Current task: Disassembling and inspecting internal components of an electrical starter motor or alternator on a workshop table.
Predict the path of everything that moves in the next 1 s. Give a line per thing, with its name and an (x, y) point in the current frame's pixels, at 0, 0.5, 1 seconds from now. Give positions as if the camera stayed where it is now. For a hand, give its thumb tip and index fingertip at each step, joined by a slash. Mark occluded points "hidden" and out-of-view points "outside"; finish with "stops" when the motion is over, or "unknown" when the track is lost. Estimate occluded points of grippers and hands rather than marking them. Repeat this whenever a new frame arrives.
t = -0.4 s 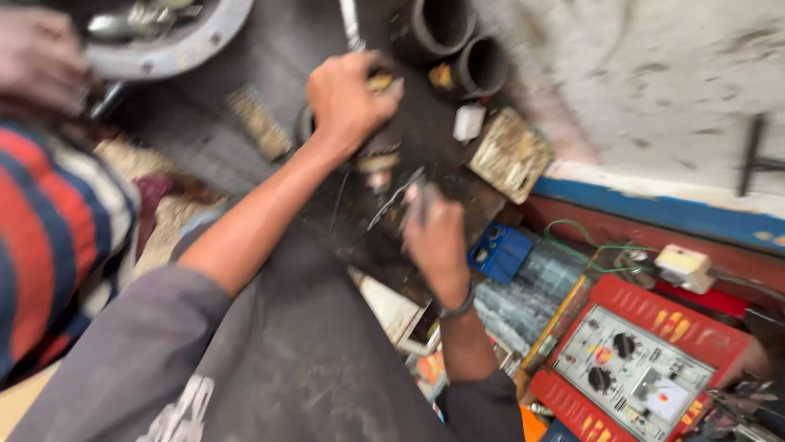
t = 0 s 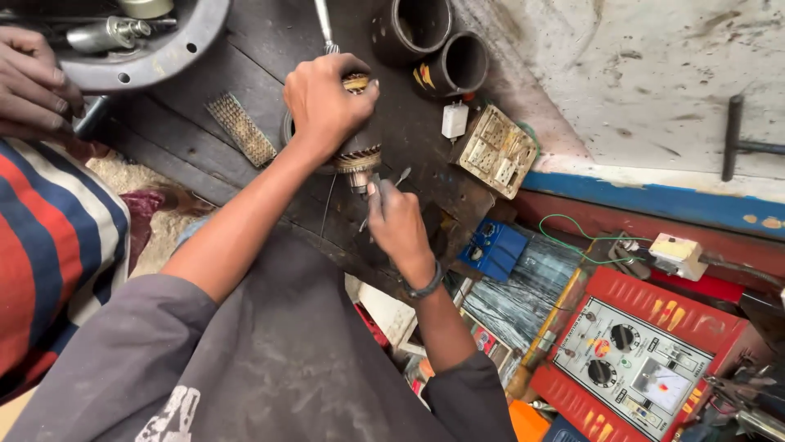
small gray scraping blade: (377, 190) (372, 183) (394, 208)
right hand: (371, 184)/(377, 197) (366, 178)/(375, 189) (384, 196)/(387, 200)

